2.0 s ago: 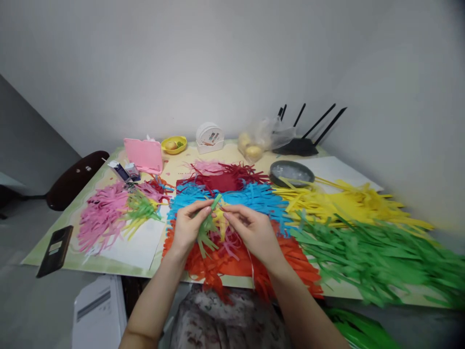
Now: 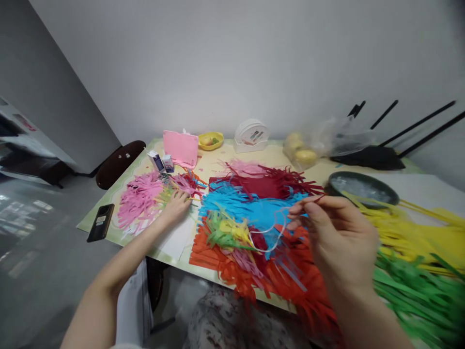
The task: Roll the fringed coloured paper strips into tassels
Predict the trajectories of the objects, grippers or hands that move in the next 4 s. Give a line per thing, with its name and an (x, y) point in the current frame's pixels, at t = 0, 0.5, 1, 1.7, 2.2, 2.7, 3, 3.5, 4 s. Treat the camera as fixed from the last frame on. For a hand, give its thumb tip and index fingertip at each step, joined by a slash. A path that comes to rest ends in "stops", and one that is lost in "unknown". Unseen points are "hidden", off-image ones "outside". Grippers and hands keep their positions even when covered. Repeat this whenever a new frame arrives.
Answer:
bunch of mixed-colour fringed strips: (179, 187) (179, 183) (191, 187) (241, 202) (302, 258) (314, 268) (313, 267) (308, 267) (266, 230)
long needle: (314, 201) (295, 201) (291, 202) outside (295, 210) (304, 215) (304, 220) (297, 214) hidden
thin white ribbon: (269, 238) (264, 238) (266, 237) (338, 213) (311, 269) (324, 271) (333, 272) hidden hidden
left hand: (189, 205)/(192, 203) (195, 196)/(202, 180) unknown
right hand: (302, 204)/(303, 205) (287, 206)/(287, 207) (285, 205)/(283, 208) outside (302, 214)/(289, 212) (318, 225)/(298, 221) (317, 227)/(299, 223) (302, 217)/(298, 217) unknown

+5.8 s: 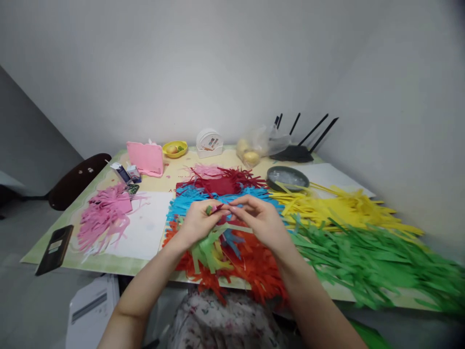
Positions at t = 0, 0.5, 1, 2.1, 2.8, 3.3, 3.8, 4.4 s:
bunch of mixed-colour fringed strips: (214, 240) (204, 232) (212, 236) (212, 247) (190, 240) (188, 240) (221, 266) (224, 256)
long needle: (225, 206) (228, 196) (226, 196) (223, 207) (330, 186) hidden hidden hidden
thin white ribbon: hidden (241, 258) hidden hidden (272, 206) hidden hidden hidden
left hand: (228, 211)/(231, 212) (216, 201)/(217, 211) (215, 204)/(214, 198) (220, 208)/(218, 208) (185, 197)/(192, 193) (176, 219)/(177, 215) (229, 241)/(236, 244) (216, 229)/(225, 223)
right hand: (230, 207)/(229, 207) (237, 199)/(237, 198) (231, 203)/(229, 202) (226, 211)/(223, 204) (314, 193)/(318, 195) (275, 225)/(277, 225) (237, 231)/(235, 237) (238, 229)/(238, 234)

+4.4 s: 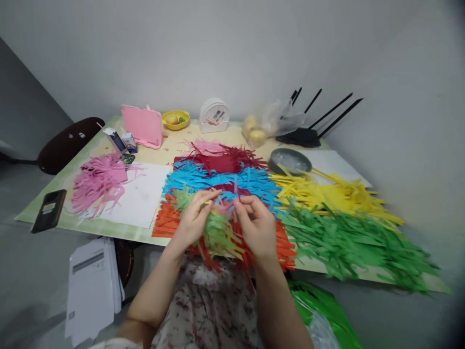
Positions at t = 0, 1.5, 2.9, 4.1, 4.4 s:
bunch of mixed-colour fringed strips: (217, 228) (204, 230) (209, 231) (205, 222) (206, 215)
long needle: hidden (303, 200) (218, 206) (217, 193) (217, 190)
left hand: (212, 202)/(222, 197) (213, 209)/(221, 201) (213, 208)/(213, 204) (215, 205)/(211, 214) (207, 195)/(205, 193)
right hand: (235, 203)/(233, 208) (286, 202)/(287, 205) (220, 211)/(216, 209) (211, 199)/(208, 199) (222, 192)/(220, 191)

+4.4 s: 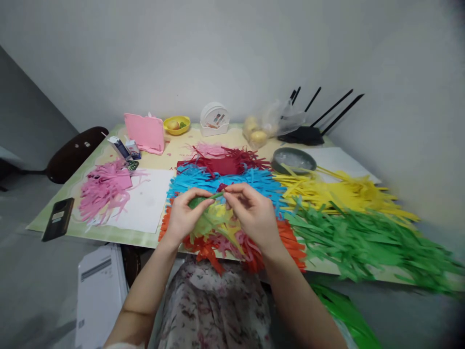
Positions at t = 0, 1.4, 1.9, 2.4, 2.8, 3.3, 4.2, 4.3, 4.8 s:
multicoloured paper tassel bundle: (227, 231) (207, 222) (218, 223) (200, 207) (205, 211) (203, 214) (246, 198) (243, 210) (243, 209)
thin white ribbon: hidden (327, 174) (355, 180) (263, 194) (243, 202) (207, 187) (239, 151) (239, 170) (245, 151)
left hand: (212, 199)/(210, 197) (199, 198)/(201, 201) (222, 177)/(222, 187) (173, 159)/(177, 167) (187, 159)/(193, 166) (189, 161)/(194, 170) (187, 144)/(188, 161) (184, 136)/(187, 154) (187, 108)/(191, 131)

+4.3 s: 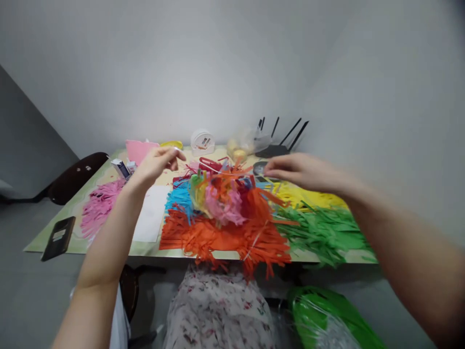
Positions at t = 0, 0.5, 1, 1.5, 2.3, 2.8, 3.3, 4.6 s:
multicoloured paper tassel bundle: (227, 196) (226, 193) (225, 202) (221, 202) (200, 215) (194, 218) (154, 188) (257, 192)
thin white ribbon: (222, 171) (224, 157) (223, 158) (227, 161) (270, 179) (276, 191) (264, 194) (349, 204)
left hand: (183, 149)/(186, 162) (184, 131)/(187, 146) (229, 137)/(230, 150) (231, 139)/(228, 153) (212, 202)/(216, 198) (194, 202)/(192, 202) (159, 180)/(160, 174) (272, 181)/(272, 175)
right hand: (261, 174)/(269, 179) (258, 156)/(265, 163) (221, 152)/(231, 156) (219, 156)/(235, 162) (307, 175)/(307, 179) (381, 186)/(361, 195) (388, 209)/(381, 224) (386, 202)/(366, 206)

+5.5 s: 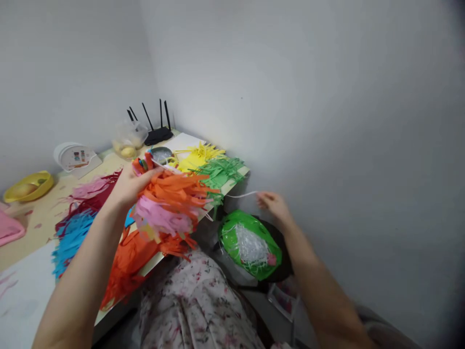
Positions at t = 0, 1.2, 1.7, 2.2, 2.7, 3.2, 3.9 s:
multicoloured paper tassel bundle: (166, 199) outside outside (43, 330) outside outside (57, 320)
thin white ribbon: (225, 195) (34, 314) (63, 278) (58, 272) (10, 302) (3, 315) hidden
right hand: (255, 191)/(254, 198) outside (37, 284)/(66, 276) (90, 270)/(98, 273) (14, 294)/(35, 289) (55, 305)/(33, 304) (61, 303)/(63, 284)

